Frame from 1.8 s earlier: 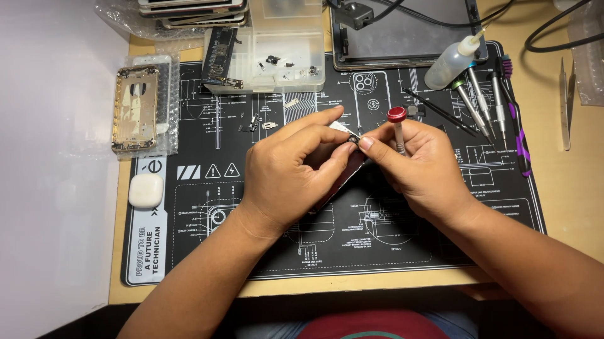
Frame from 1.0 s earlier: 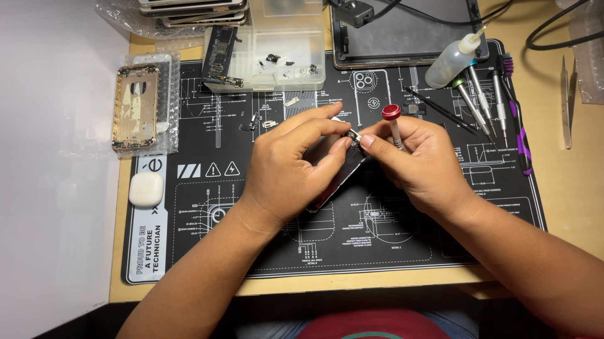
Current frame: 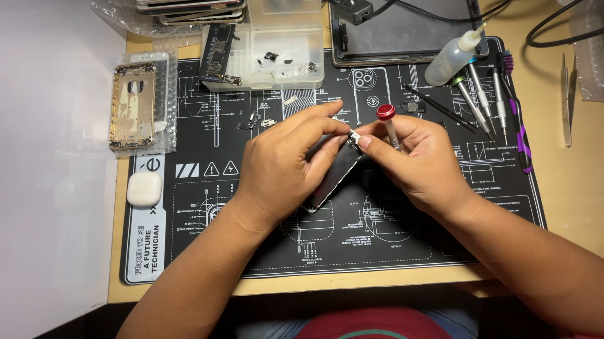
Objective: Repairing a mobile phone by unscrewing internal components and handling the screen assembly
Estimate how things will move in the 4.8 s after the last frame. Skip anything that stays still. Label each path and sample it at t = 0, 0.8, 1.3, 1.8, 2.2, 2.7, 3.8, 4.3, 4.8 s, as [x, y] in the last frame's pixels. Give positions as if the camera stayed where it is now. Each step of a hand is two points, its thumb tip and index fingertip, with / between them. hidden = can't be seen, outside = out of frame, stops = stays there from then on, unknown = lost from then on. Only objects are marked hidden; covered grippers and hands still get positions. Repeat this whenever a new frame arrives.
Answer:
phone screen assembly: [331, 171] [329, 172] [330, 173] [330, 174] [329, 174] [329, 175] [337, 184] [336, 187] [335, 188]
red-capped screwdriver: [392, 134] [391, 133] [389, 134] [388, 135] [387, 135] [386, 136] [390, 141] stops
left hand: [337, 135]/[344, 131] [340, 137]/[340, 124] [337, 137]/[336, 134] [334, 140]/[329, 144] [336, 136]/[336, 136] [338, 136]/[339, 134] [333, 145]/[331, 142] [331, 144]/[324, 144] [328, 146]/[321, 146]

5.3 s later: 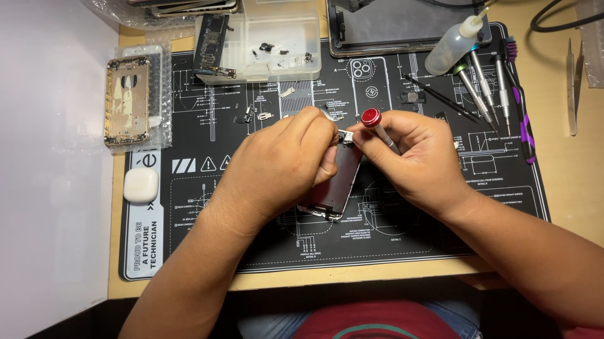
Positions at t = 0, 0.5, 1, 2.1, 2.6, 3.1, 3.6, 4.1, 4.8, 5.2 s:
phone screen assembly: [333, 181] [336, 184] [333, 181] [330, 178] [327, 177] [328, 177] [328, 177] [327, 178] [284, 215] [297, 208]
red-capped screwdriver: [386, 137] [389, 136] [386, 135] [382, 133] [381, 135] [380, 138] [381, 138] [383, 136] [435, 103] [433, 95]
left hand: [327, 142]/[317, 142] [336, 141]/[328, 140] [333, 144]/[338, 130] [332, 137]/[336, 132] [332, 135]/[333, 134] [329, 139]/[335, 131] [333, 141]/[337, 131] [321, 154]/[329, 139] [314, 196]/[312, 175] [326, 191]/[328, 180]
right hand: [356, 136]/[350, 134] [353, 140]/[369, 149] [353, 138]/[366, 146] [356, 137]/[359, 145] [354, 137]/[351, 140] [353, 138]/[351, 143] [353, 140]/[351, 144] [359, 135]/[345, 134] [453, 80]/[411, 89] [455, 76]/[413, 83]

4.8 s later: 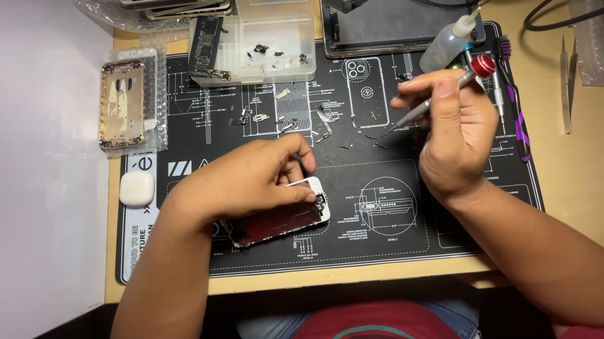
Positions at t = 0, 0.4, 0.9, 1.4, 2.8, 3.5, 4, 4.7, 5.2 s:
phone screen assembly: [280, 217] [293, 210] [299, 208] [314, 212] stops
red-capped screwdriver: [429, 103] [427, 95] [419, 96] [416, 97] [382, 138] [368, 171] [364, 188] [360, 191] [361, 177]
small metal bracket plate: [282, 93] [282, 93] [282, 93] [282, 93] [345, 151] [333, 198] stops
left hand: [311, 198]/[309, 176] [323, 192]/[325, 180] [330, 194]/[320, 171] [281, 107]/[276, 96] [326, 145]/[336, 151] [328, 191]/[325, 193] stops
right hand: [448, 80]/[406, 89] [449, 76]/[408, 84] [434, 76]/[398, 89] [430, 78]/[397, 91] [349, 159]/[352, 161] [361, 184]/[376, 191] [363, 206]/[364, 197] [360, 210]/[364, 201] [355, 192]/[354, 189]

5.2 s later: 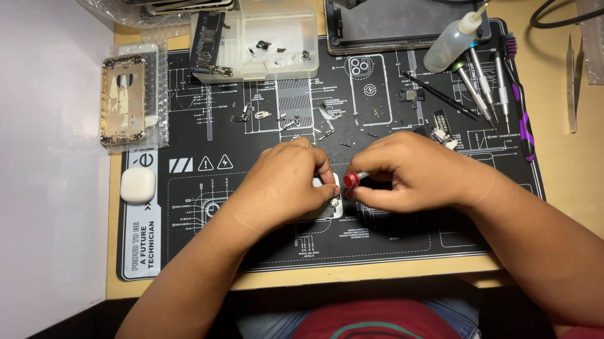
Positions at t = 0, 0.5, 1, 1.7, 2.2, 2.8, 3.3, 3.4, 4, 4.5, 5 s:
red-capped screwdriver: [363, 175] [402, 100] [329, 107] [356, 102] [378, 101] [366, 118] [366, 117] [368, 116] [369, 124] [335, 180] [332, 184]
right hand: [357, 190]/[355, 187] [396, 101]/[381, 90] [325, 115]/[314, 94] [348, 103]/[337, 95] [371, 104]/[369, 75] [362, 114]/[375, 73] [362, 112]/[375, 70] [363, 111]/[376, 69] [364, 127]/[376, 75] [338, 199]/[337, 165] [338, 200]/[334, 172]

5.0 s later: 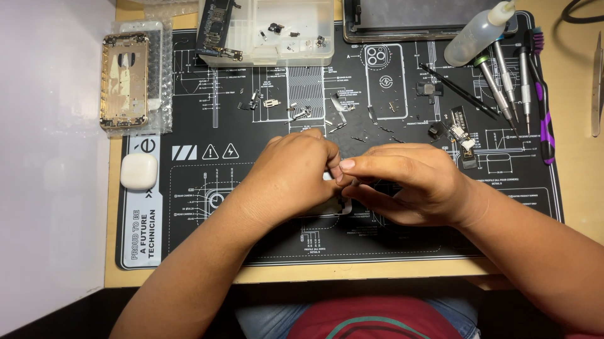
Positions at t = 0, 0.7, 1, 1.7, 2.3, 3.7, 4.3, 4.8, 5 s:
red-capped screwdriver: [347, 179] hidden hidden hidden hidden hidden [366, 93] [340, 87] [337, 87]
left hand: [347, 184]/[336, 184] [340, 185]/[336, 182] [337, 183]/[336, 182] [339, 183]/[337, 182] [334, 186]/[328, 177] [335, 181]/[323, 170] stops
right hand: [352, 196]/[351, 167] [358, 210]/[340, 193] [343, 213]/[336, 194] [352, 209]/[336, 198] [358, 214]/[340, 196] [361, 209]/[333, 193] [367, 101]/[379, 97] [343, 93]/[349, 87] [343, 95]/[346, 87]

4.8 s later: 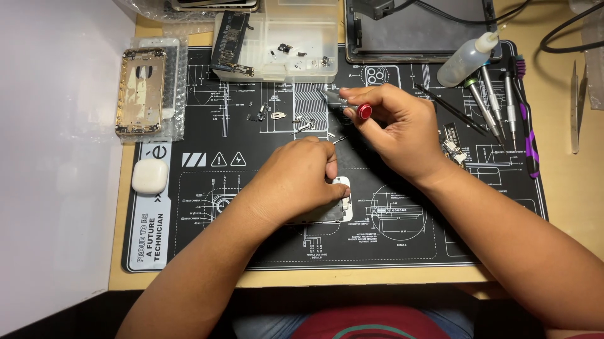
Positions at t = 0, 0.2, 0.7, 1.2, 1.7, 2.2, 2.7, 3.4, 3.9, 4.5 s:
red-capped screwdriver: [343, 103] [341, 103] [368, 94] [388, 115] [381, 117] [381, 117] [381, 118] [379, 129] [359, 173] [353, 184]
right hand: [346, 108]/[351, 103] [346, 109]/[349, 103] [371, 98]/[379, 84] [393, 101]/[414, 69] [384, 104]/[399, 71] [386, 103]/[398, 70] [384, 105]/[396, 71] [382, 122]/[396, 86] [365, 176]/[370, 152] [355, 185]/[361, 171]

